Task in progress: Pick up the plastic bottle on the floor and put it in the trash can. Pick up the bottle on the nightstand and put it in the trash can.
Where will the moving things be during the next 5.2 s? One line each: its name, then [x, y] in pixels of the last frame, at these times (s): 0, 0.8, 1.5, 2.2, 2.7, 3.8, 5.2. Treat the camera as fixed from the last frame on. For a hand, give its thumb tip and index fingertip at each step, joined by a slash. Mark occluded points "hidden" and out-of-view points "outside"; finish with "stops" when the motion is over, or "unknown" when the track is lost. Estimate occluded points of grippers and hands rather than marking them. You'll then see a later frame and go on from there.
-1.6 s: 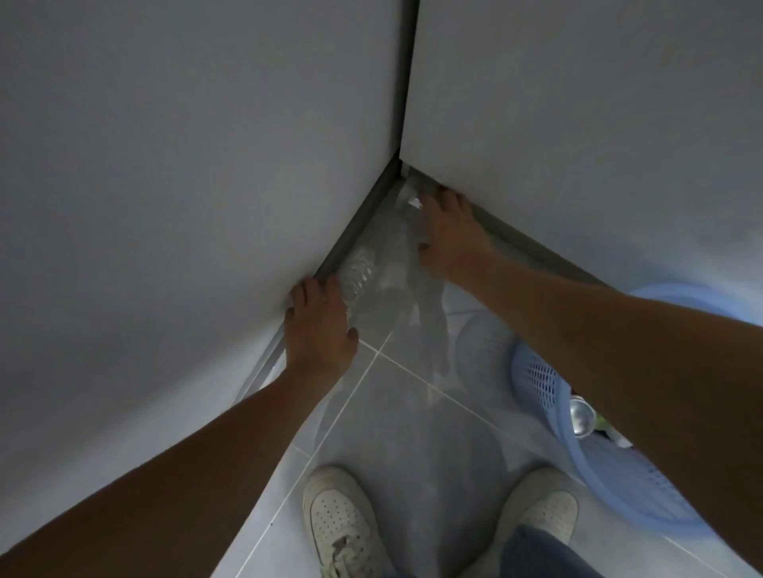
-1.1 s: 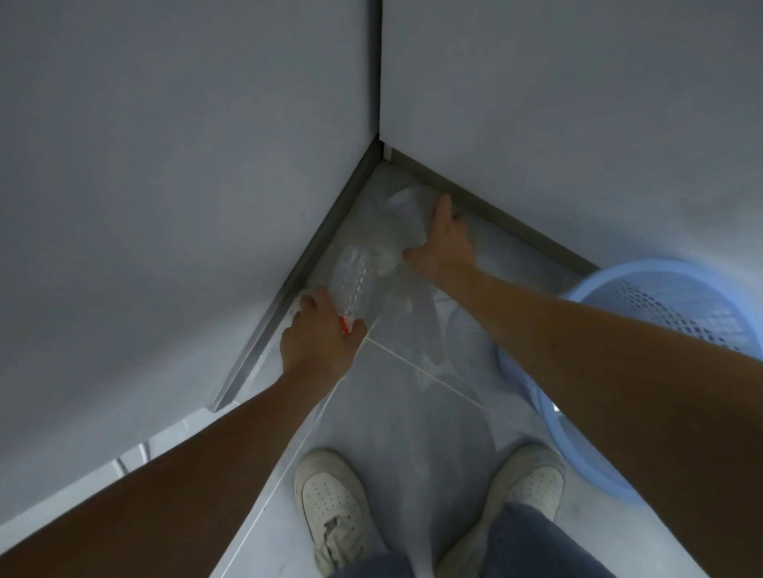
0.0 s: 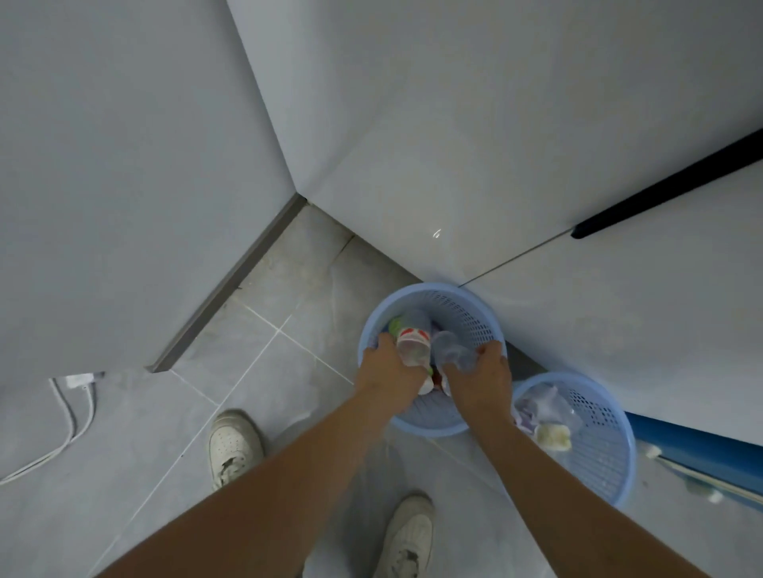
clear plastic bottle with red and white label: [414, 346] hidden hidden hidden hidden [397, 344] [397, 344]
white-capped plastic bottle with red label: hidden outside outside outside hidden hidden [469, 363]

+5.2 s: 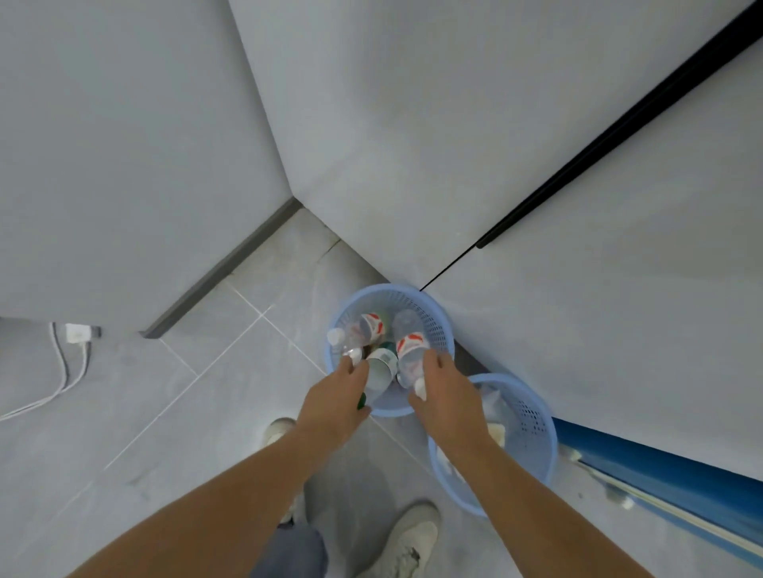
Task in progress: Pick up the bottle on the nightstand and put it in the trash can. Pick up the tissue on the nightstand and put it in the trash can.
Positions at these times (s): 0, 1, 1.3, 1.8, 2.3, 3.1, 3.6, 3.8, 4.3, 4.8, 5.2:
white-capped plastic bottle with red label: [411, 350] hidden hidden hidden hidden hidden [406, 377] stops
small crumpled white tissue: outside outside outside outside outside outside hidden hidden outside [460, 416] [472, 419]
white tissue: outside outside outside outside outside outside hidden hidden outside [505, 455] [476, 461]

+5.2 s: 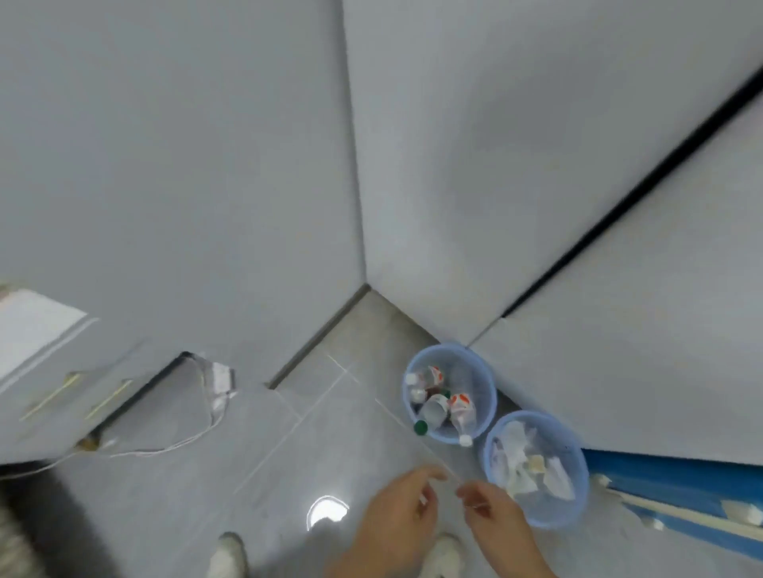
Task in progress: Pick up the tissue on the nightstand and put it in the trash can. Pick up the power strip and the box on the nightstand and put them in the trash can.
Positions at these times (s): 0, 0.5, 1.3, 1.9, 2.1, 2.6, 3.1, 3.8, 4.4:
long box with power strip picture: outside outside outside outside outside outside outside [549, 522] [528, 489]
long white cardboard box: outside outside outside outside outside outside [351, 556] [515, 456] [486, 446]
left hand: [433, 508]/[446, 482] outside outside outside outside outside outside/[347, 538] [520, 497]/[514, 461] [503, 479]/[500, 465]
right hand: [471, 522]/[454, 508] outside outside outside outside outside outside [562, 529]/[573, 530] [526, 481]/[535, 491]

